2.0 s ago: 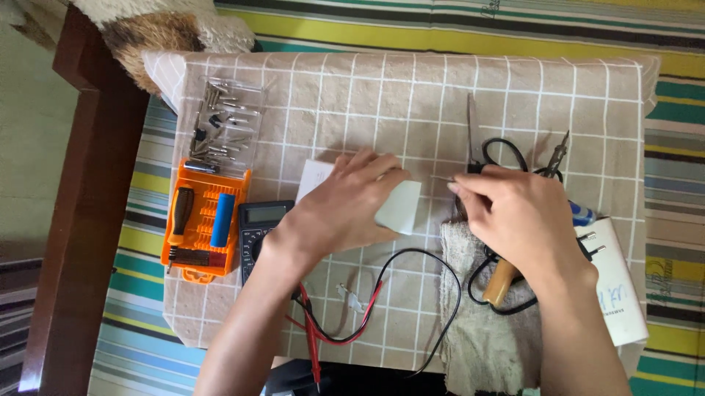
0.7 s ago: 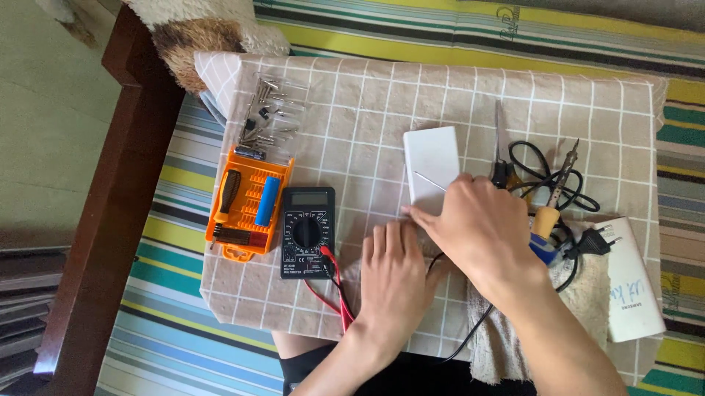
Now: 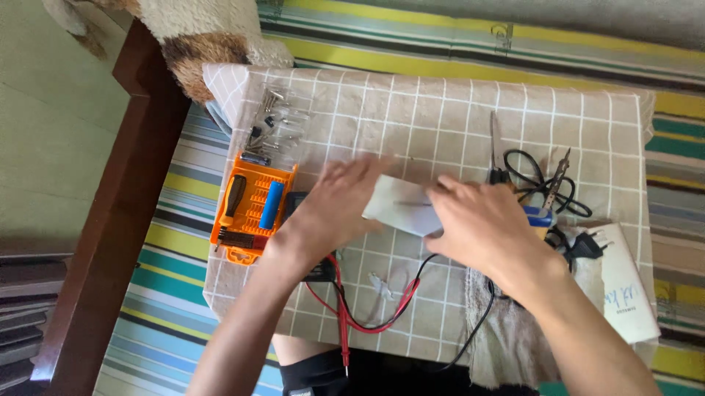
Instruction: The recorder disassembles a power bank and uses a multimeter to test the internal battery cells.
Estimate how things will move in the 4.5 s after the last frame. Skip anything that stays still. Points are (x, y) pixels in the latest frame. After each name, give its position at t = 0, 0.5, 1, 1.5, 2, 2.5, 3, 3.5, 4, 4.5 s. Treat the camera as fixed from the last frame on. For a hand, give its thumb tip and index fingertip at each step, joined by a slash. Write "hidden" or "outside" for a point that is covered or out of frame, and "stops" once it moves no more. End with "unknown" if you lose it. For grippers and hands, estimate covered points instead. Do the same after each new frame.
white power bank body with blue battery cells: (403, 206) (413, 207) (410, 182) (413, 182) (411, 162) (409, 161) (411, 162) (404, 158) (392, 150) (396, 156)
blue-handled screwdriver: (490, 212) (491, 215) (492, 254) (469, 241) (457, 223) (455, 230) (459, 230) (460, 232) (468, 223) (468, 227)
left hand: (377, 227)/(387, 156) (384, 229)/(389, 176) (379, 228)/(367, 174) (372, 231)/(379, 169) (383, 216)/(374, 155) (380, 216)/(371, 159) (382, 214)/(372, 157) (384, 212)/(366, 162) (371, 182)/(358, 161) (400, 211)/(359, 178)
right hand: (438, 238)/(445, 198) (430, 236)/(417, 191) (419, 244)/(437, 205) (438, 253)/(422, 226) (431, 225)/(425, 214) (421, 227)/(424, 218) (418, 226)/(423, 218) (422, 224)/(427, 217) (435, 213)/(438, 206) (431, 219)/(431, 212)

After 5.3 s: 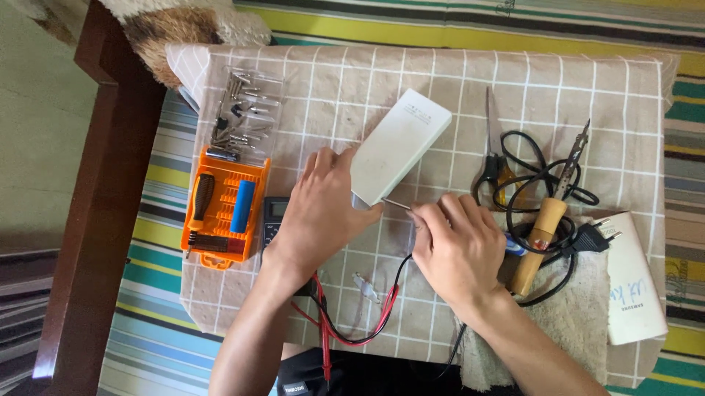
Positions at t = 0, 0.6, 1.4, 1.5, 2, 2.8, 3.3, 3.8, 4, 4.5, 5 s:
white power bank body with blue battery cells: (398, 147) (390, 156) (389, 156) (388, 153) (369, 153) (368, 156) (373, 155) (370, 155) (371, 163) (376, 168) (390, 174)
blue-handled screwdriver: (456, 225) (462, 217) (445, 218) (444, 217) (444, 201) (443, 216) (448, 207) (455, 197) (463, 194) (476, 209) (478, 243)
left hand: (373, 208)/(356, 145) (362, 213)/(363, 158) (360, 193)/(354, 159) (361, 192)/(351, 157) (352, 190)/(340, 130) (359, 193)/(342, 149) (364, 199)/(348, 148) (355, 198)/(347, 142) (353, 203)/(357, 149) (347, 206)/(359, 143) (362, 205)/(376, 148)
right hand: (416, 215)/(422, 216) (427, 200)/(434, 208) (418, 212)/(431, 211) (418, 212)/(429, 214) (435, 210)/(436, 202) (428, 211)/(431, 207) (436, 203)/(438, 203) (442, 191)/(447, 194) (451, 189)/(455, 193) (466, 211)/(471, 211) (472, 267)/(466, 228)

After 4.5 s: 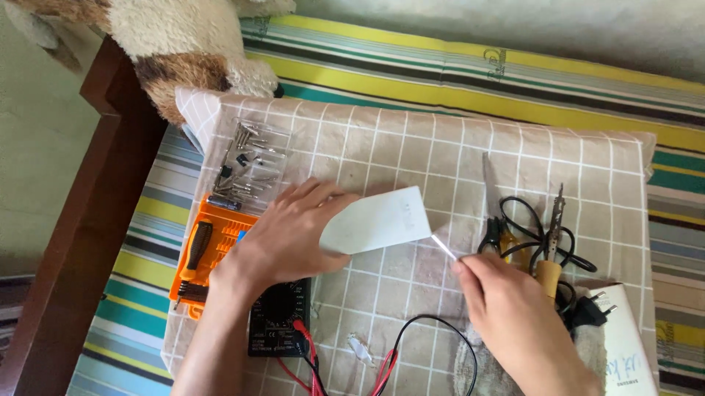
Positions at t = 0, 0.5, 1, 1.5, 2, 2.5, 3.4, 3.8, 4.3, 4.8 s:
white power bank body with blue battery cells: (371, 222) (386, 231) (381, 251) (382, 252) (384, 254) (387, 265) (391, 248) (395, 250) (391, 256) (379, 255)
white power bank cover with circuit board: hidden hidden hidden hidden hidden hidden (392, 246) (397, 247) (397, 248) (445, 219)
blue-handled screwdriver: (468, 272) (471, 309) (508, 258) (428, 267) (438, 272) (434, 275) (427, 270) (426, 268) (425, 278) (477, 310)
left hand: (340, 259)/(356, 196) (355, 260)/(374, 205) (341, 275)/(368, 217) (349, 277)/(376, 223) (347, 278)/(369, 235) (345, 296)/(379, 234) (370, 214)/(355, 210) (356, 212)/(344, 197) (331, 184)/(322, 185) (360, 242)/(358, 193)
right hand: (458, 273)/(463, 273) (464, 334)/(459, 292) (485, 262)/(478, 240) (414, 286)/(444, 227) (422, 291)/(435, 241) (404, 303)/(418, 234) (384, 297)/(429, 244) (394, 289)/(435, 243) (388, 296)/(430, 258) (470, 249)/(455, 291)

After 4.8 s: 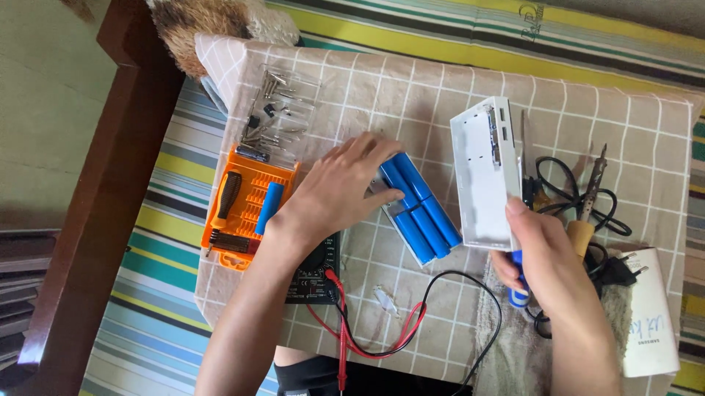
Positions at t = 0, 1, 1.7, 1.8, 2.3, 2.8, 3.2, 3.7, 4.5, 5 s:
white power bank body with blue battery cells: (416, 209) (408, 208) (407, 206) (408, 205) (393, 176) (412, 178) (407, 176) (403, 185) stops
white power bank cover with circuit board: (486, 174) (464, 179) (459, 180) (459, 179) (459, 181) (466, 179) (458, 179) stops
blue-handled screwdriver: (517, 264) (455, 244) (472, 229) (471, 227) (471, 225) (460, 233) (500, 235) (477, 205) (487, 230) (489, 224)
left hand: (398, 195)/(397, 146) (391, 182)/(400, 153) (413, 274)/(405, 206) (414, 267)/(407, 201) (384, 228)/(389, 169) (401, 235)/(410, 165) (390, 179)/(393, 150) (392, 188)/(396, 158) (392, 193)/(387, 170) (410, 228)/(414, 151)
right hand: (513, 203)/(492, 246) (418, 266)/(432, 210) (437, 260)/(453, 204) (438, 258)/(455, 208) (446, 245)/(461, 215) (442, 246)/(443, 228) (484, 211)/(491, 179) (460, 195)/(461, 194) (489, 179)/(497, 156) (475, 184)/(487, 168)

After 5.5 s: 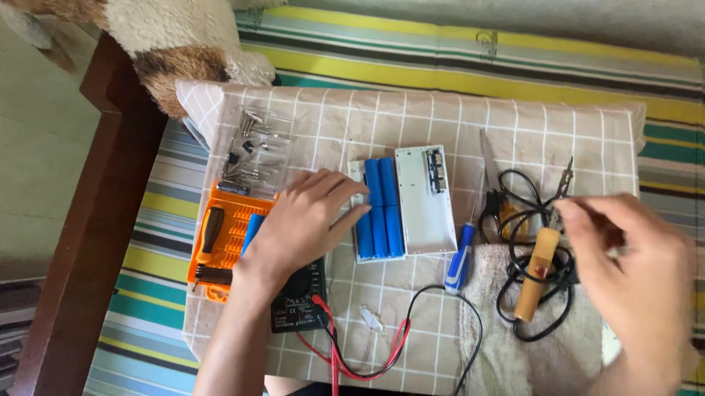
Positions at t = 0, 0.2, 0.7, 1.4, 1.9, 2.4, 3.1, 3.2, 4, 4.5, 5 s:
red multimeter probe: (335, 371) (335, 371) (335, 371) (340, 379) (348, 370) (357, 373) (367, 200) (414, 177) (508, 202) (473, 204) (447, 239)
black multimeter probe: hidden hidden hidden hidden (381, 355) (381, 352) (483, 160) (482, 174) (510, 162) (474, 185) (435, 215)
left hand: (363, 210)/(360, 193) (361, 216)/(359, 199) (310, 395)/(287, 378) outside/(333, 388) outside/(349, 392) outside/(362, 386) (370, 203)/(369, 191) (421, 188)/(408, 172) (430, 271)/(422, 179) (404, 265)/(412, 171) (416, 220)/(418, 215)
right hand: (557, 217)/(557, 214) (559, 288)/(553, 283) (462, 332)/(488, 332) (561, 338)/(544, 357) (494, 270)/(476, 258) (386, 328)/(373, 324) (489, 201)/(458, 192) (471, 217)/(448, 201) (509, 182)/(486, 197) (468, 204)/(468, 203) (442, 233)/(436, 238)

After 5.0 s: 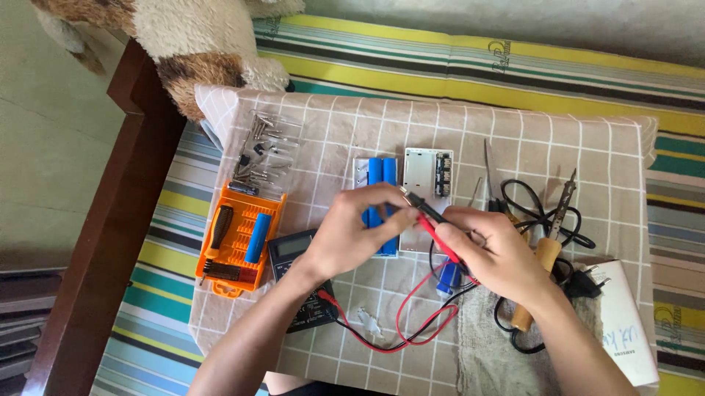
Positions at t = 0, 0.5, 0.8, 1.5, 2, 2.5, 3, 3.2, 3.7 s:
red multimeter probe: (437, 236) (422, 228) (492, 177) (463, 185) (457, 198) (451, 205) (445, 204) (441, 202) (419, 224)
black multimeter probe: (432, 215) (429, 226) (506, 179) (479, 185) (470, 197) (464, 206) (462, 203) (459, 201) (430, 226)
left hand: (410, 218)/(413, 213) (401, 203)/(403, 196) (387, 231)/(385, 176) (382, 273)/(389, 163) (384, 260)/(388, 167) (387, 251)/(387, 166) (392, 238)/(392, 174) (386, 210)/(391, 179) (409, 219)/(408, 209)
right hand: (437, 233)/(432, 237) (429, 251)/(430, 254) (488, 203)/(495, 210) (467, 208)/(483, 179) (462, 214)/(465, 189) (461, 220)/(460, 198) (461, 221)/(458, 196) (460, 218)/(455, 191) (436, 250)/(422, 209)

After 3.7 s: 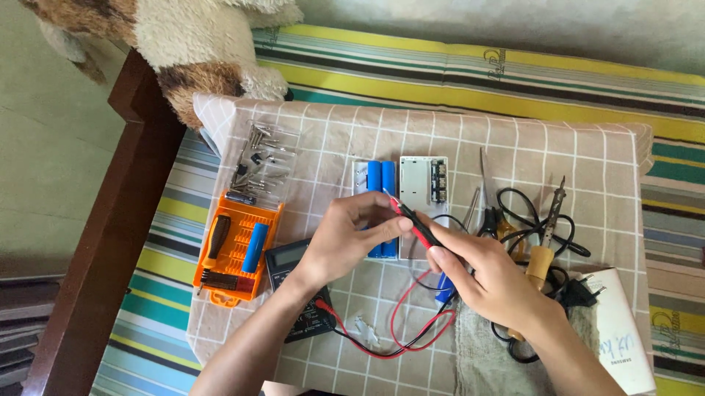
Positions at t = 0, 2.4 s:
red multimeter probe: (415, 229) (340, 190)
black multimeter probe: (426, 231) (351, 193)
left hand: (406, 224)/(405, 214) (343, 182)/(368, 191)

